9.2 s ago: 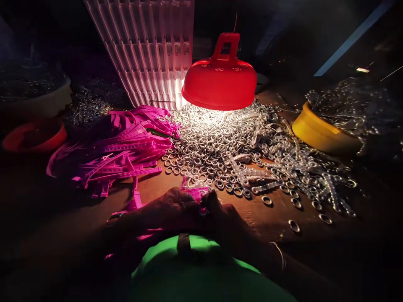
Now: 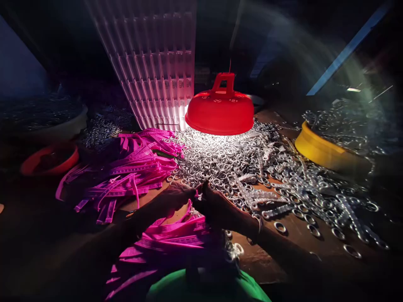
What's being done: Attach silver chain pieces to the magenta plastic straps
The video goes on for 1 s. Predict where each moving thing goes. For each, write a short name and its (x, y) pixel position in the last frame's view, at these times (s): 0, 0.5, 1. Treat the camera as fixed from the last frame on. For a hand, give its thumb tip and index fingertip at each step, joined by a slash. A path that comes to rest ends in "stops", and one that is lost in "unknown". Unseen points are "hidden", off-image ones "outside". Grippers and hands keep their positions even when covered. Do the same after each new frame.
bunch of magenta plastic straps with silver chain pieces: (165, 243) (159, 235) (155, 237)
left hand: (197, 192)/(189, 200) (210, 245)/(212, 251) (209, 242)/(206, 251)

